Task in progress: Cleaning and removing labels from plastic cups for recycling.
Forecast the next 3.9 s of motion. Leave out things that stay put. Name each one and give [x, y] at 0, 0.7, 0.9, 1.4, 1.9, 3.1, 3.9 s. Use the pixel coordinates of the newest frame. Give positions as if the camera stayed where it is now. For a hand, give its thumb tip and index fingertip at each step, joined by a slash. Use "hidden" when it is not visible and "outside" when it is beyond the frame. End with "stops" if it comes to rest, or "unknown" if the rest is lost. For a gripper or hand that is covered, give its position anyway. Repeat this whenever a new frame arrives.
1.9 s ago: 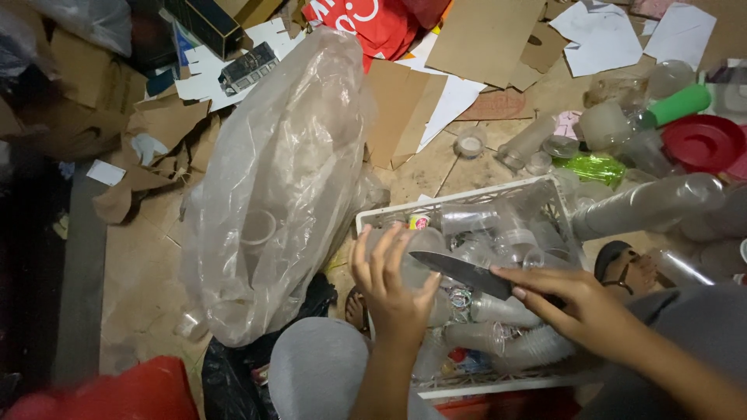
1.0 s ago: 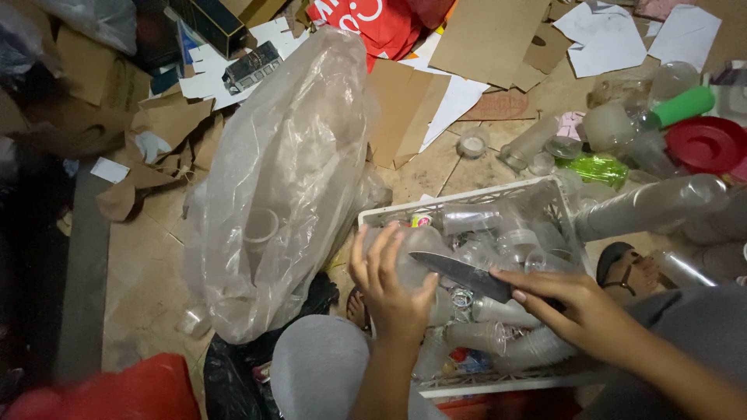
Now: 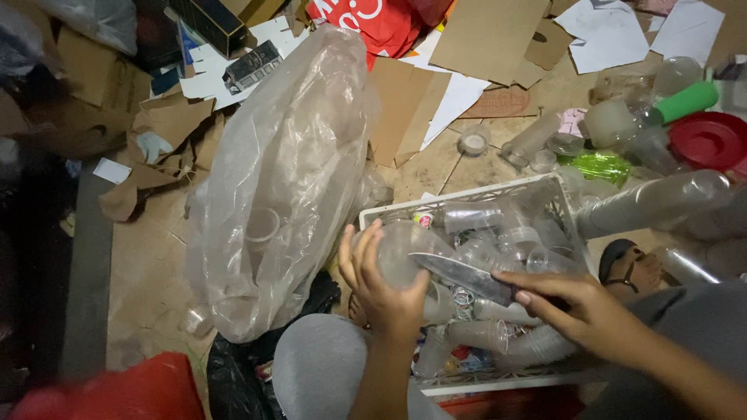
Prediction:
kitchen knife with dark handle: [484, 282] [544, 250] [550, 251] [526, 263] [525, 263] [561, 234] [563, 228]
clear plastic cup: [402, 253] [484, 274] [487, 274] [490, 277] [492, 277] [482, 275] [470, 267]
left hand: [430, 263]/[375, 233] [512, 283]/[467, 245] [515, 287]/[472, 244] [514, 299]/[486, 252] [513, 304]/[487, 252] [505, 297]/[465, 241] [490, 298]/[452, 237]
right hand: [521, 301]/[495, 275] [512, 309]/[518, 282] [519, 306]/[520, 286] [514, 310]/[511, 302] [511, 310]/[511, 301] [522, 287]/[523, 275] [567, 262]/[555, 271]

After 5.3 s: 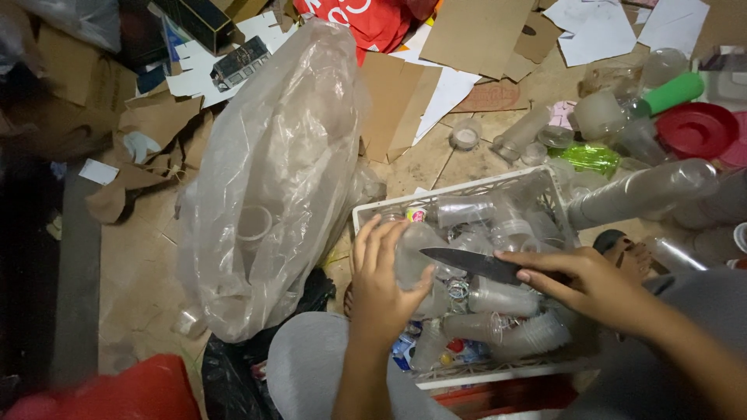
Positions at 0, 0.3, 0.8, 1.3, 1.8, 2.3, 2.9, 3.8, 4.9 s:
kitchen knife with dark handle: [493, 267] [492, 269] [493, 267] [492, 267] [486, 272] stops
clear plastic cup: [418, 254] [427, 258] [416, 254] [432, 257] [420, 258] [436, 262] [415, 255] [437, 260] [434, 258]
left hand: [434, 265]/[408, 223] [447, 270]/[428, 226] [430, 263]/[407, 222] [453, 267]/[435, 225] [435, 269]/[412, 229] [459, 273]/[441, 236] [431, 262]/[399, 229] [457, 273]/[424, 236] [460, 263]/[409, 237]
right hand: [525, 282]/[497, 254] [520, 282]/[494, 257] [523, 282]/[496, 256] [515, 280]/[491, 252] [517, 288]/[492, 262] [508, 291]/[486, 261] [511, 290]/[489, 262] [503, 293]/[480, 265] [512, 289]/[489, 262]

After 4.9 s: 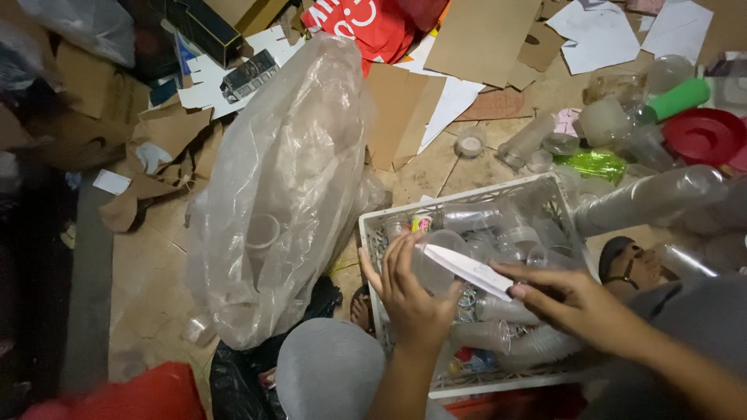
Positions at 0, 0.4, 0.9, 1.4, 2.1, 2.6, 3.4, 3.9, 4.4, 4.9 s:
kitchen knife with dark handle: [487, 278] [516, 251] [564, 247] [534, 279] [535, 235] [537, 238] [556, 227] [518, 261] [511, 277] [512, 278]
clear plastic cup: [435, 262] [413, 258] [400, 244] [392, 244] [472, 260] [465, 262] [471, 264] [413, 265] [439, 292] [437, 292]
left hand: [463, 267]/[410, 242] [436, 256]/[408, 234] [430, 265]/[425, 237] [421, 264]/[419, 239] [494, 292]/[490, 254] [491, 278]/[491, 269] [515, 308]/[504, 261] [434, 286]/[400, 245] [465, 311]/[453, 257] [461, 314]/[447, 260]
right hand: [515, 293]/[492, 266] [556, 265]/[541, 253] [604, 266]/[596, 238] [572, 287]/[556, 275] [518, 289]/[524, 285] [519, 293]/[526, 285] [534, 276]/[542, 271] [556, 278]/[533, 257] [550, 287]/[512, 265] [553, 285]/[515, 264]

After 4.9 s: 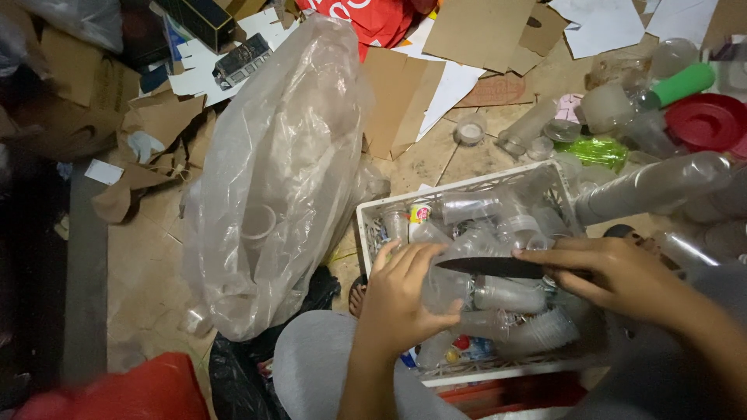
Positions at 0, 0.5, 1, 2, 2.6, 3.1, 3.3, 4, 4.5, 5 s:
kitchen knife with dark handle: [514, 268] [511, 269] [504, 270] [509, 267] [526, 268] [515, 271] [519, 269] [518, 267] [530, 248] [520, 263]
left hand: [462, 305]/[448, 251] [459, 299]/[446, 251] [472, 301]/[462, 250] [463, 302]/[445, 246] [461, 298]/[443, 244] [469, 298]/[456, 248] [458, 294]/[444, 245] [470, 289]/[461, 247] [468, 305]/[442, 239] [465, 291]/[440, 239]
right hand: [555, 276]/[517, 255] [552, 277]/[513, 256] [541, 283]/[504, 258] [547, 279]/[510, 256] [570, 279]/[527, 256] [553, 284]/[516, 260] [560, 279]/[520, 258] [554, 280]/[518, 258] [570, 261]/[537, 236] [559, 272]/[525, 251]

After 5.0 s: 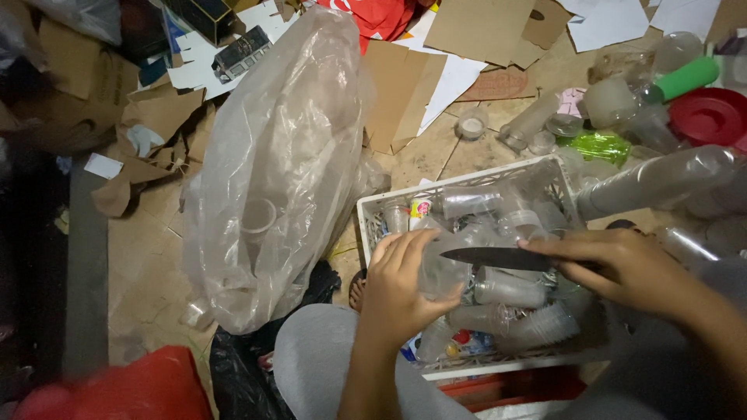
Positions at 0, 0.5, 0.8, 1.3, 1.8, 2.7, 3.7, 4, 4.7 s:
kitchen knife with dark handle: [521, 258] [519, 259] [508, 262] [511, 265] [511, 262] [503, 264] stops
clear plastic cup: [440, 268] [439, 268] [443, 271] [431, 268] [440, 271] [449, 271] [450, 265] [453, 265] [460, 268]
left hand: [466, 285]/[441, 233] [463, 283]/[439, 234] [466, 293]/[444, 235] [456, 282]/[432, 234] [461, 298]/[441, 236] [473, 294]/[451, 235] [473, 278]/[445, 229] [472, 274]/[441, 229] [481, 285]/[455, 234]
right hand: [560, 267]/[526, 246] [559, 267]/[523, 247] [547, 274]/[512, 250] [554, 274]/[516, 252] [549, 272]/[514, 252] [540, 276]/[503, 252] [532, 274]/[500, 250] stops

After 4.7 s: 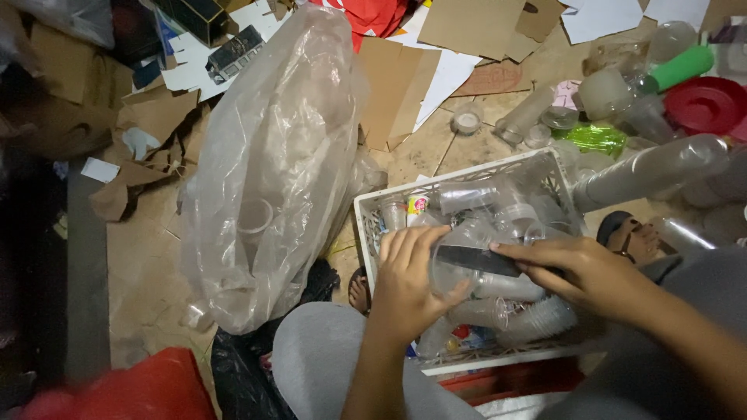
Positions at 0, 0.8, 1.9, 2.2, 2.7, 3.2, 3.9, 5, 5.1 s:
kitchen knife with dark handle: [495, 261] [492, 261] [493, 257] [492, 255] [488, 256] [507, 238] [533, 221] [538, 219] [542, 216]
clear plastic cup: [455, 264] [430, 263] [432, 259] [427, 258] [425, 257] [413, 250] [476, 258] stops
left hand: [477, 281]/[450, 230] [461, 270]/[427, 233] [455, 259]/[423, 232] [451, 254]/[418, 228] [450, 254]/[413, 228] [444, 252]/[392, 223] [495, 259]/[468, 236] stops
right hand: [527, 272]/[496, 249] [529, 275]/[496, 249] [527, 271]/[497, 243] [525, 270]/[496, 244] [520, 271]/[493, 245] [532, 264]/[512, 230] [506, 277]/[524, 251] [513, 267]/[522, 248] [515, 265]/[528, 247]

